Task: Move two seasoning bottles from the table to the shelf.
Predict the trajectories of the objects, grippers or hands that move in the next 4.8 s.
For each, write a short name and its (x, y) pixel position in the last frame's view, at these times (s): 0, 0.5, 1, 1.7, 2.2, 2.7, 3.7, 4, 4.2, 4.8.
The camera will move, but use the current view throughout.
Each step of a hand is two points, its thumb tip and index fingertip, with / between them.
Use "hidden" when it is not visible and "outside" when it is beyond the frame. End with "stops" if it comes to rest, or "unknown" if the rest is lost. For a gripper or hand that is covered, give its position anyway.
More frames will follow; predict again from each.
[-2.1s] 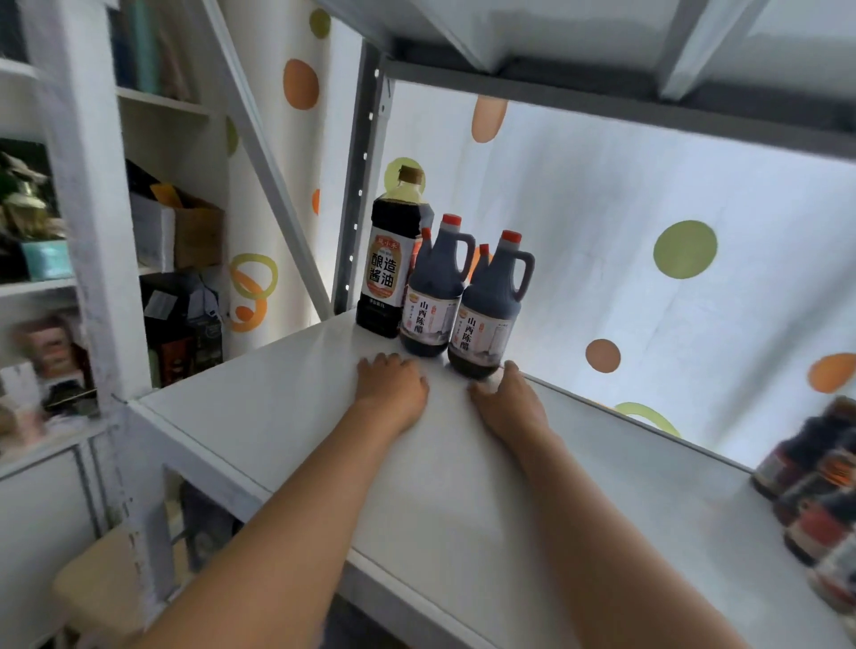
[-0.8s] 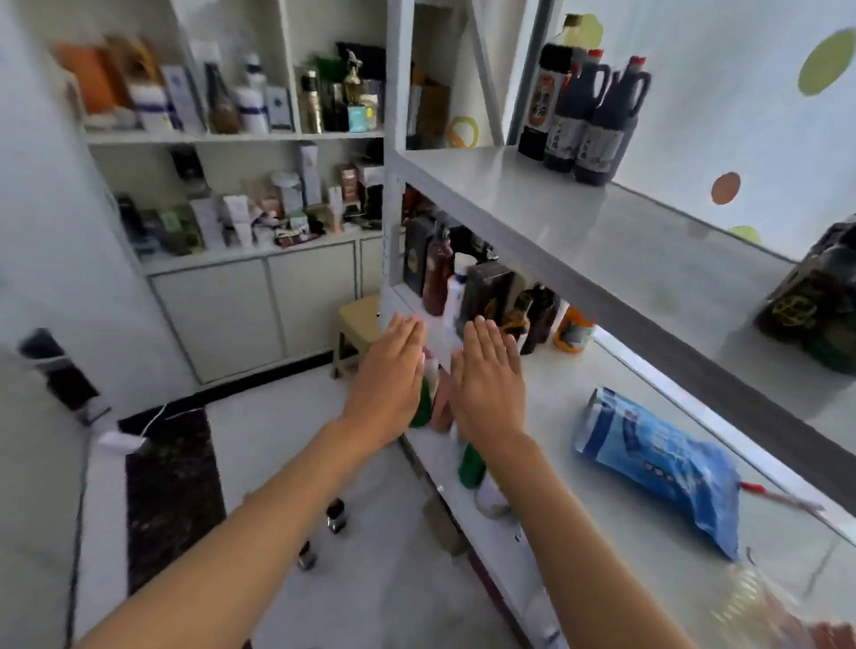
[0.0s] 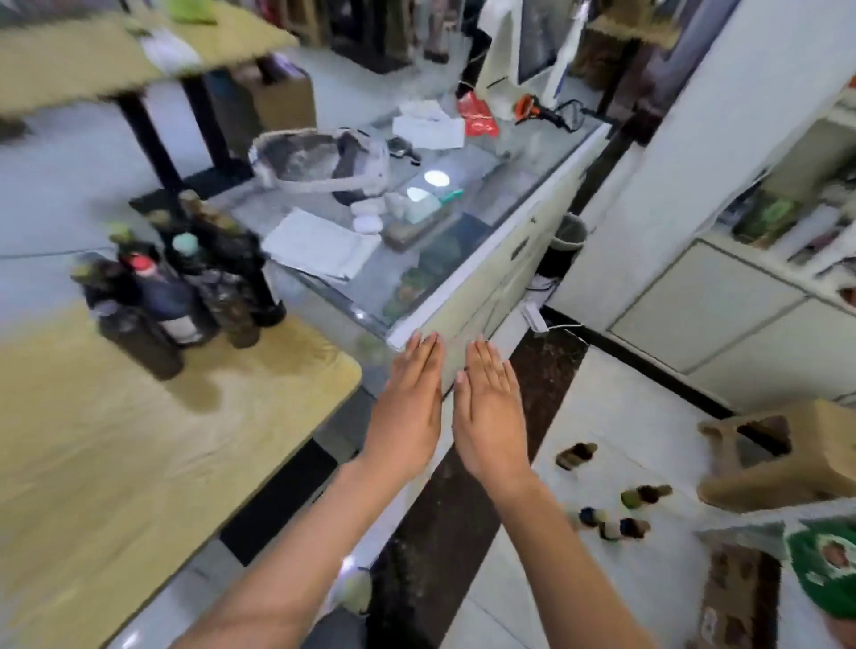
slim dark bottle with black and gold label: (138, 341) (138, 341) (136, 333) (133, 359) (204, 399) (388, 383) outside outside outside outside
slim dark bottle with black and gold label: (226, 309) (226, 309) (216, 292) (213, 335) (265, 385) (428, 405) outside outside hidden outside
left hand: (436, 378)/(436, 333) (151, 345)/(125, 313) (120, 317)/(82, 302) (129, 341)/(92, 357) (207, 376)/(167, 391) (412, 351)/(372, 350) outside unknown
right hand: (463, 372)/(473, 340) (208, 319)/(223, 293) (202, 300)/(214, 264) (191, 343)/(199, 323) (242, 374)/(263, 354) (439, 360)/(459, 353) outside unknown

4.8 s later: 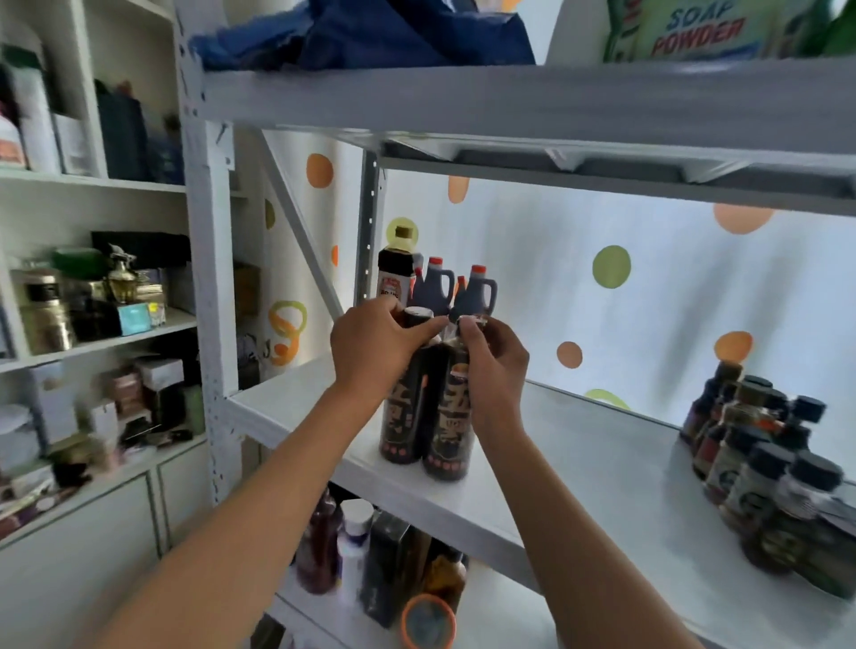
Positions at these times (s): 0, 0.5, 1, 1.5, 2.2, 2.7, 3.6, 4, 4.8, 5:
slim dark bottle with black and gold label: (407, 389) (407, 384) (405, 382) (391, 354) (373, 323) (373, 316) (375, 318) (375, 318) (375, 318) hidden
slim dark bottle with black and gold label: (452, 401) (456, 400) (451, 395) (432, 366) (403, 331) (402, 322) (402, 326) (402, 326) (402, 326) hidden
left hand: (454, 312)/(405, 328) (431, 410)/(402, 339) (415, 419)/(390, 377) (401, 386)/(382, 352) (380, 343)/(367, 321) (379, 334)/(368, 313) (364, 379)/(355, 372) (363, 442)/(361, 438) unknown
right hand: (466, 320)/(461, 321) (449, 427)/(454, 395) (438, 447)/(452, 407) (419, 410)/(431, 383) (393, 362)/(415, 351) (391, 351)/(412, 339) (408, 386)/(411, 388) (413, 449)/(414, 444) outside unknown

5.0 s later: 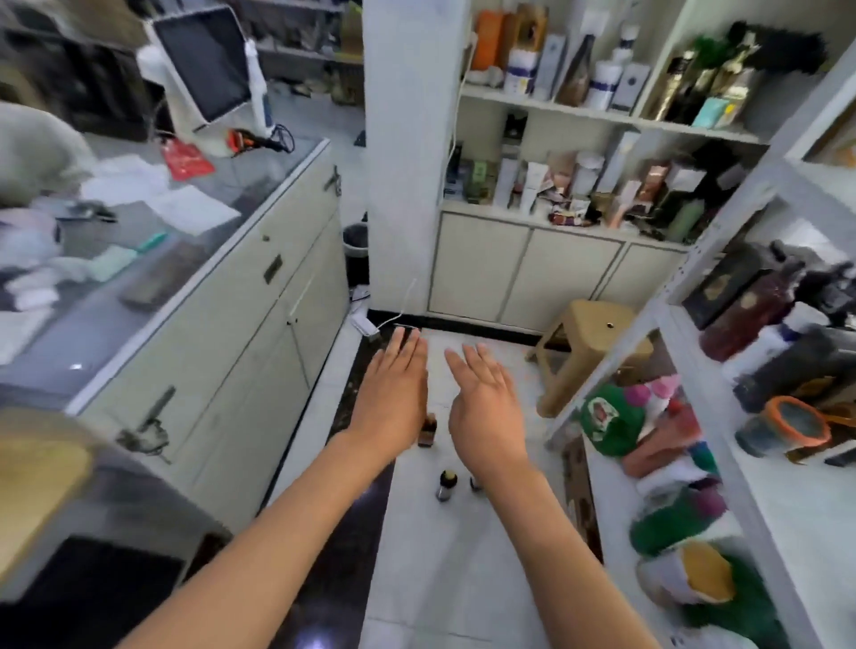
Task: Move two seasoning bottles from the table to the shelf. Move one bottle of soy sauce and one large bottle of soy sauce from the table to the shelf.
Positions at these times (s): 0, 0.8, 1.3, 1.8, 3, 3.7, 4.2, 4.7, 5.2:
gold-capped soy sauce bottle with cream label: hidden outside outside outside outside outside (256, 347) (607, 287) (851, 159)
red-capped vinegar jug with handle: hidden outside outside outside outside outside (308, 399) (693, 341) outside
left hand: (421, 371)/(420, 328) outside outside outside outside outside (215, 289)/(256, 288) (746, 168)/(707, 193) outside
right hand: (467, 389)/(453, 336) outside outside outside outside outside (311, 377)/(317, 366) (767, 304)/(801, 292) outside

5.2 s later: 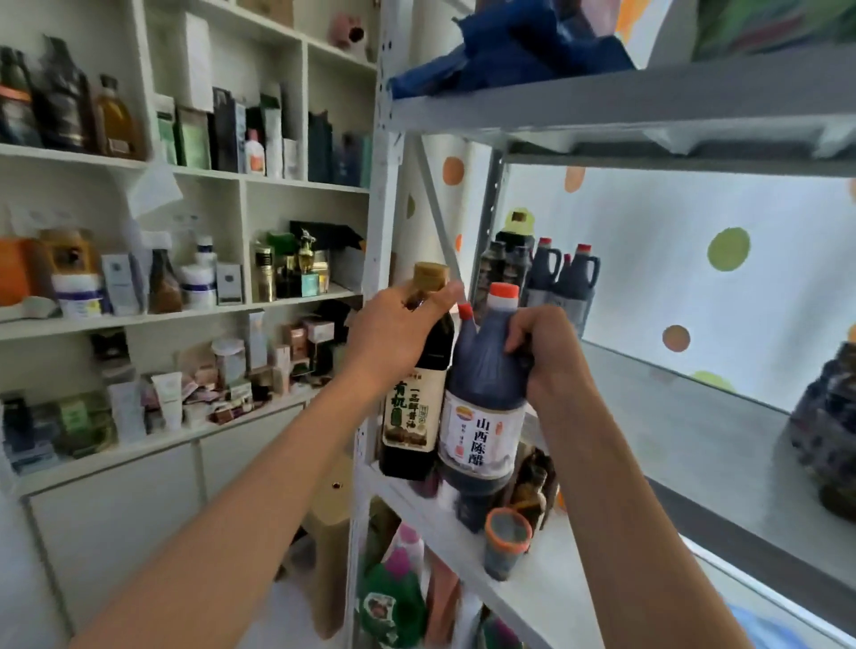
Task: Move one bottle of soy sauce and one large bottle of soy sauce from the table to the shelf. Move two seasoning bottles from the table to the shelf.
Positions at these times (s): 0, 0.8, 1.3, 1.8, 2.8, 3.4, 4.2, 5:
gold-capped soy sauce bottle with cream label: (416, 379) (501, 303) (502, 303) (503, 296) (479, 276) (478, 275) (500, 287) hidden
red-capped vinegar jug with handle: (484, 393) (538, 313) (544, 320) (544, 309) (539, 290) (535, 291) (559, 300) hidden
left hand: (462, 281)/(454, 303) (534, 250)/(533, 259) (516, 329)/(496, 299) (513, 324)/(498, 298) (484, 305)/(466, 276) (482, 306)/(458, 278) (505, 407)/(499, 401) outside
right hand: (507, 351)/(518, 336) (559, 299)/(566, 295) (538, 341)/(565, 319) (529, 342)/(562, 308) (524, 328)/(544, 325) (525, 334)/(548, 326) (549, 421)/(554, 402) outside

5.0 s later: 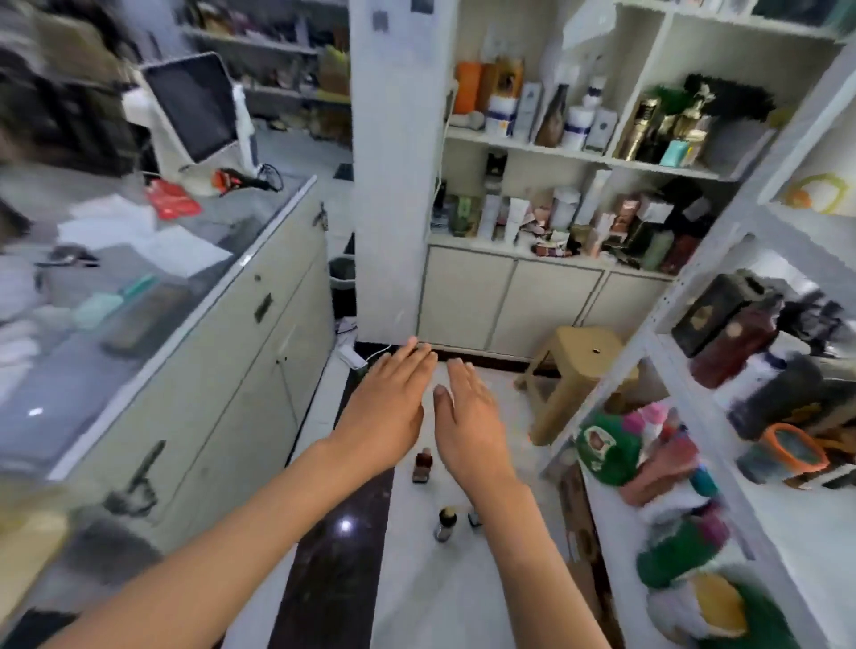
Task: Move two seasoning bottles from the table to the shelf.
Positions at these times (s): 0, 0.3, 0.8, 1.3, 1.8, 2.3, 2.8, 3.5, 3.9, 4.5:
slim dark bottle with black and gold label: hidden outside outside outside outside outside outside outside (13, 465) (583, 367)
gold-capped soy sauce bottle with red and white label: hidden outside outside outside outside outside outside outside (132, 419) (647, 375)
left hand: (422, 390)/(432, 342) (74, 427)/(75, 364) outside outside outside outside outside outside outside (630, 295)/(640, 281)
right hand: (441, 385)/(451, 358) (98, 408)/(114, 374) outside outside outside outside outside outside (34, 372)/(80, 323) (696, 288)/(730, 259)

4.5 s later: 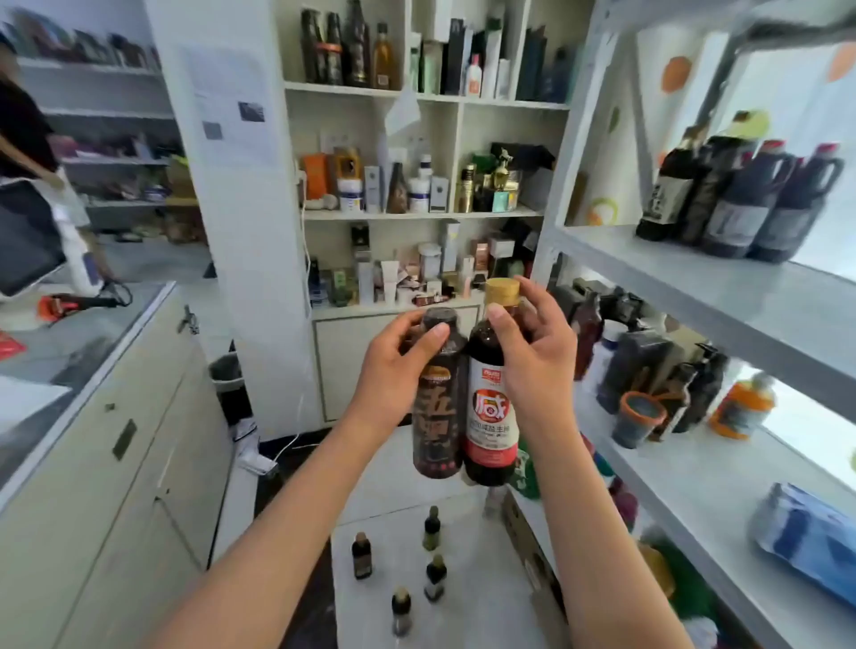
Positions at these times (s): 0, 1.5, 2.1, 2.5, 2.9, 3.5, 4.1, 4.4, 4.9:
slim dark bottle with black and gold label: (437, 396) (645, 197) stops
gold-capped soy sauce bottle with red and white label: (494, 385) (675, 199) (678, 201) (691, 195) (698, 192) stops
left hand: (446, 324)/(449, 310) (657, 153)/(668, 154) (648, 222)/(644, 202) (653, 218)/(638, 205) (647, 219)/(636, 206) (645, 218)/(631, 201) (647, 236)/(617, 207) (635, 250)/(639, 246) (593, 317)/(583, 288)
right hand: (491, 305)/(507, 277) (699, 142)/(724, 129) (648, 237)/(681, 208) (666, 230)/(694, 211) (677, 227)/(707, 214) (682, 232)/(700, 231) (674, 251)/(674, 252) (658, 262)/(669, 261) (617, 323)/(618, 305)

